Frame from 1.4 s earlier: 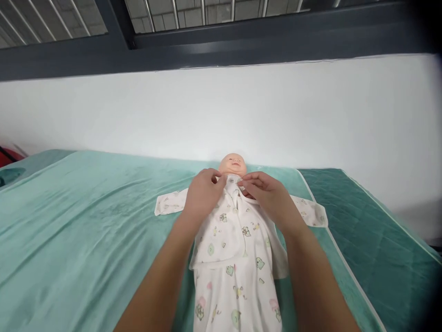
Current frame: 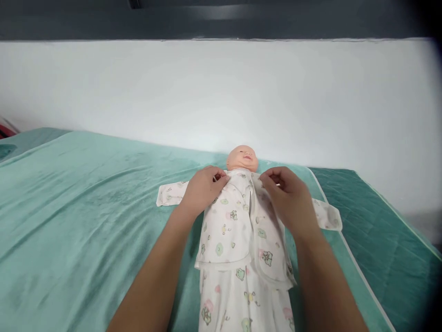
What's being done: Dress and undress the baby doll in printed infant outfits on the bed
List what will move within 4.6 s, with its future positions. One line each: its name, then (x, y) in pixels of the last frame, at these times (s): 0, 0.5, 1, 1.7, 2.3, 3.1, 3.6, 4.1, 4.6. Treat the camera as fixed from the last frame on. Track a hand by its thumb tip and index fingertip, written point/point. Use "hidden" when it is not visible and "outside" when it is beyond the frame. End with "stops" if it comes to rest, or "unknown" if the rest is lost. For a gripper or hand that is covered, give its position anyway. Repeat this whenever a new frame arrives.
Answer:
left hand: (226, 177)/(227, 182) (228, 169)/(226, 175) (245, 167)/(242, 171) (244, 170)/(245, 174) (248, 171)/(246, 171) (244, 175)/(249, 175) (238, 173)/(243, 176) (236, 174)/(242, 174) (244, 192)/(243, 189)
right hand: (264, 176)/(263, 180) (251, 180)/(254, 180) (258, 175)/(253, 176) (252, 173)/(247, 171) (249, 179)/(245, 176) (254, 173)/(249, 179) (253, 174)/(255, 190) (250, 183)/(243, 176) (248, 195)/(253, 199)

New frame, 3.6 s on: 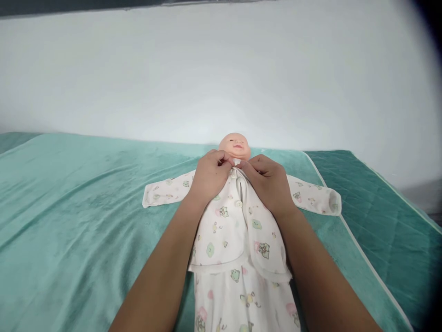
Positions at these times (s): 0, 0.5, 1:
left hand: (228, 164)/(234, 167) (226, 165)/(232, 165) (235, 185)/(234, 181)
right hand: (245, 163)/(247, 181) (242, 173)/(233, 166) (240, 188)/(246, 191)

